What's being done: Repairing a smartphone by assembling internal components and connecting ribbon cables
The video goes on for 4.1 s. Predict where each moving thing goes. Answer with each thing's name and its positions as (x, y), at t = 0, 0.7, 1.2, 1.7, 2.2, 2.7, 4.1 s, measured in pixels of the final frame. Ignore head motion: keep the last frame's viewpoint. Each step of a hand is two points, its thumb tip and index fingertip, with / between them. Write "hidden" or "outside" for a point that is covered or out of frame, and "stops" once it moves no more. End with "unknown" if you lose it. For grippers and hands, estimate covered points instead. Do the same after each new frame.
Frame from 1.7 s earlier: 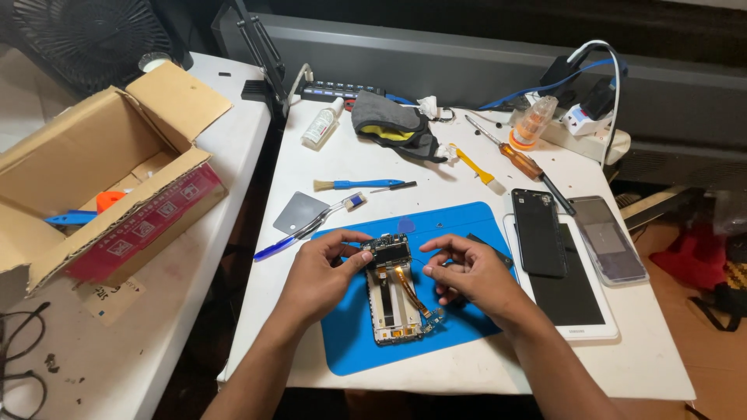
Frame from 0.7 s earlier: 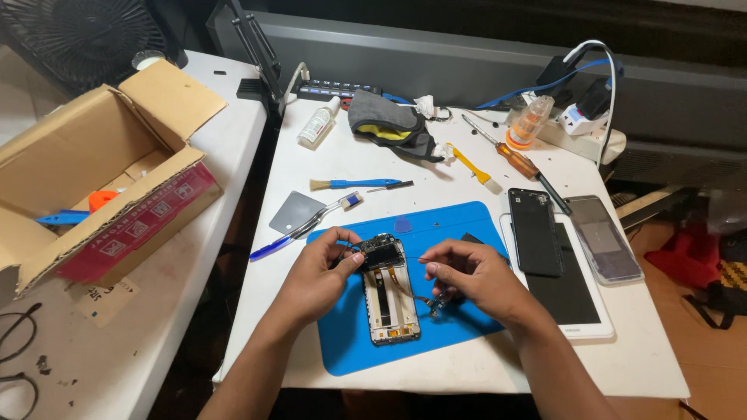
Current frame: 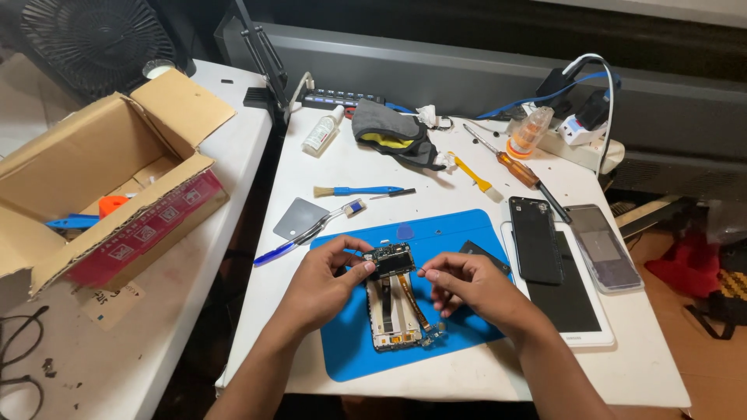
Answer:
phone motherboard with ribbon cable and sub-board: (391, 259) (387, 257) (386, 258) (398, 275) (341, 335) (335, 334) (369, 339)
open smartphone frame: (392, 303) (392, 303) (392, 303) (392, 303) (392, 303) (392, 303) (415, 301)
left hand: (368, 265)/(374, 248) (365, 264)/(372, 245) (367, 263)/(373, 237) (368, 275)/(377, 268) (317, 317)/(313, 322) (299, 319)/(306, 319) (387, 249)/(380, 243)
right hand: (427, 276)/(417, 278) (426, 285)/(417, 271) (426, 281)/(418, 264) (425, 286)/(418, 269) (412, 291)/(405, 280) (403, 313)/(403, 309) (454, 262)/(449, 260)

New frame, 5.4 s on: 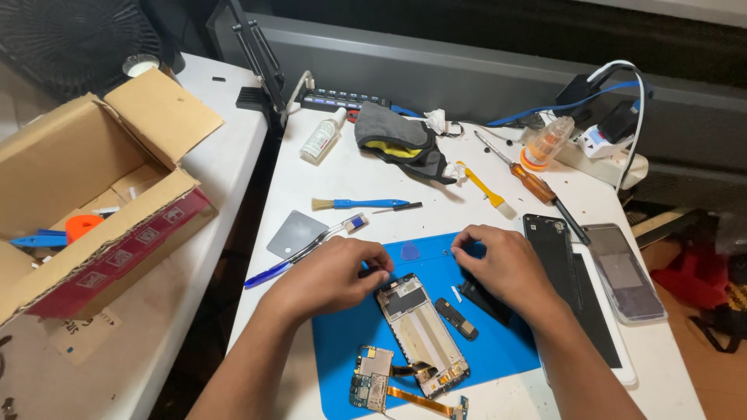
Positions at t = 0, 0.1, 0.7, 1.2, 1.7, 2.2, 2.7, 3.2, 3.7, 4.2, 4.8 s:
thin black precision tool: hidden hidden (396, 235) (403, 240) (401, 242) (395, 241) (391, 252) (387, 254) (384, 245) (385, 242) (395, 250)
left hand: (387, 271)/(389, 274) (391, 271)/(397, 269) (417, 240)/(418, 238) (423, 245)/(422, 244) (410, 252)/(410, 249) (402, 253)/(403, 244) (393, 262)/(398, 252) (394, 266)/(398, 255) (387, 254)/(389, 246) (411, 247)/(399, 242) (431, 250)/(409, 255)
right hand: (457, 254)/(457, 251) (456, 252)/(458, 249) (444, 256)/(449, 246) (441, 256)/(450, 247) (452, 248)/(447, 243) (465, 253)/(455, 242) (456, 259)/(446, 247) (460, 259)/(452, 246) (452, 257)/(453, 255) (435, 258)/(433, 243) (447, 248)/(445, 235)

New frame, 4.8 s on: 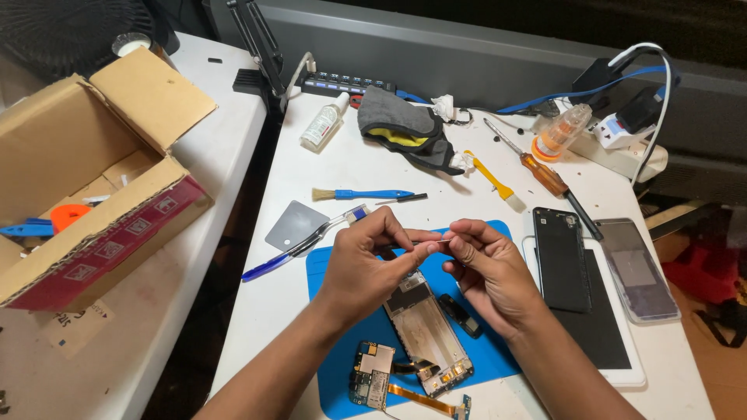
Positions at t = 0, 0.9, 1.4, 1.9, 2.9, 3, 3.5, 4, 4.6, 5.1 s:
thin black precision tool: (399, 245) (399, 232) (399, 236) (400, 232) (390, 218) (394, 225) (404, 220) (406, 224) (411, 222) (404, 216)
left hand: (438, 246)/(414, 250) (431, 235)/(408, 234) (437, 237)/(418, 240) (430, 233)/(415, 233) (401, 226)/(407, 209) (394, 229)/(415, 222) (422, 249)/(427, 242) (423, 254)/(417, 252) (434, 254)/(431, 251) (413, 241)/(426, 235)
right hand: (453, 242)/(451, 228) (446, 244)/(448, 229) (449, 243)/(449, 228) (444, 244)/(449, 228) (443, 240)/(441, 231) (441, 240)/(441, 228) (439, 252)/(443, 237) (445, 251)/(439, 240) (446, 258)/(438, 255) (462, 244)/(469, 243)

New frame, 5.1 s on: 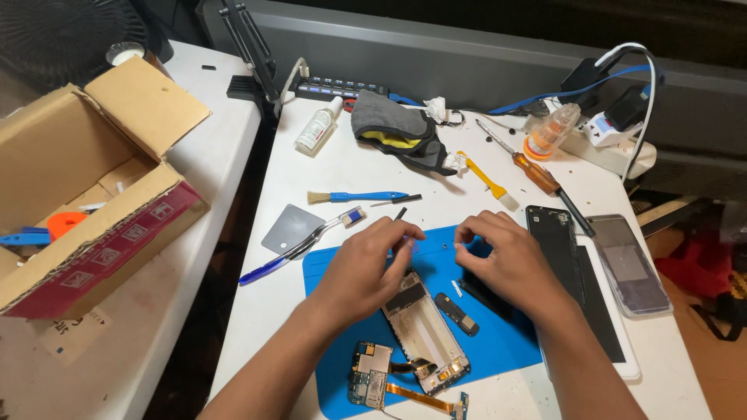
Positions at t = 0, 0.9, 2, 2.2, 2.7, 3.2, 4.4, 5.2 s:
open smartphone frame: (423, 333) (423, 333) (423, 333) (423, 333) (423, 333) (408, 316) stops
black speaker module: (456, 315) (456, 315) (442, 269) (442, 275) (448, 378) (427, 361) stops
thin black precision tool: (398, 217) (379, 220) hidden hidden hidden hidden hidden hidden
left hand: (408, 241)/(421, 236) (385, 232)/(396, 219) (435, 280)/(435, 270) (428, 273)/(433, 270) (445, 407)/(436, 386) (423, 386)/(417, 366) (405, 386)/(424, 370) (394, 385)/(401, 371)
right hand: (456, 244)/(463, 243) (435, 272)/(428, 263) (451, 273)/(455, 255) (457, 281)/(451, 269) (469, 385)/(464, 349) (440, 375)/(446, 344) (446, 367)/(439, 340) (450, 365)/(439, 334)

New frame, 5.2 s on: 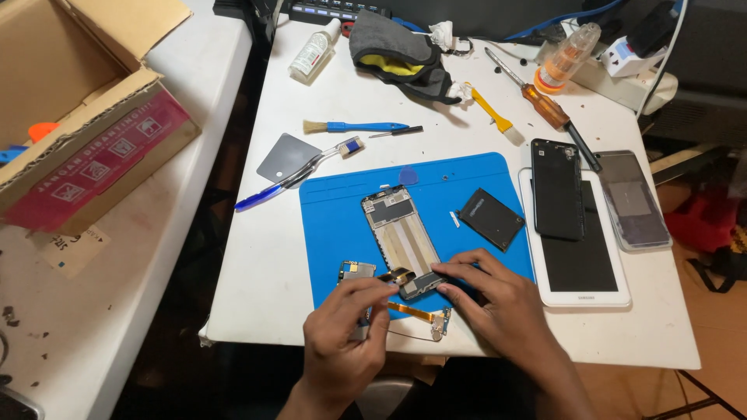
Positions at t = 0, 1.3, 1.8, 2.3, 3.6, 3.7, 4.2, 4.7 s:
phone motherboard with ribbon cable and sub-board: (356, 286) (352, 290) (355, 280) (384, 210) (385, 201) stops
black speaker module: (421, 285) (420, 285) (420, 285) (420, 285) (420, 285) (420, 284) (458, 288) (455, 313)
left hand: (386, 303)/(393, 289) (351, 321)/(365, 279) (363, 295)/(364, 271) (406, 191)/(403, 189) (425, 280)/(435, 248) (423, 277)/(434, 247) (426, 284)/(436, 259) (426, 284)/(430, 270)
right hand: (442, 290)/(434, 261) (434, 297)/(431, 255) (447, 293)/(438, 265) (435, 300)/(438, 258) (438, 296)/(450, 259) (437, 291)/(450, 263) (481, 305)/(471, 290) (468, 302)/(457, 276)

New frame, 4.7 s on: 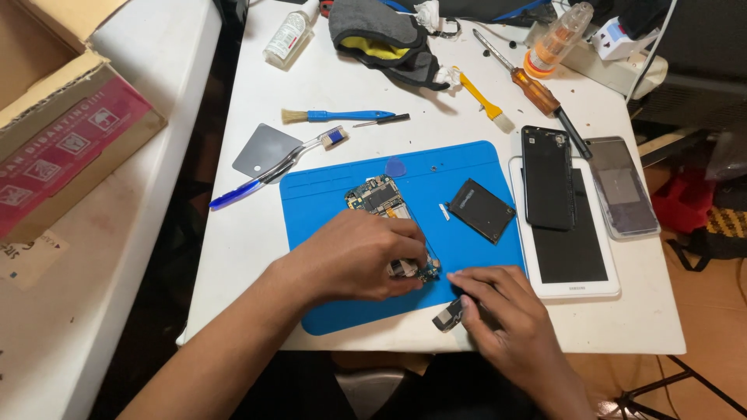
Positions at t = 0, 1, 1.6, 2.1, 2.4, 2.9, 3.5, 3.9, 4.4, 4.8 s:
left hand: (419, 282)/(423, 267) (416, 270)/(421, 258) (412, 262)/(412, 261) (413, 279)/(415, 278) (413, 279)/(416, 277) (416, 284)/(422, 264) (415, 277)/(420, 260) (415, 280)/(423, 260) (408, 281)/(418, 261) (407, 280)/(415, 262)
right hand: (462, 299)/(451, 273) (435, 303)/(430, 275) (433, 304)/(426, 274) (432, 304)/(427, 273) (435, 304)/(441, 261) (440, 298)/(442, 263) (438, 296)/(437, 264) (438, 297)/(441, 258) (434, 299)/(433, 259) (433, 303)/(436, 253)

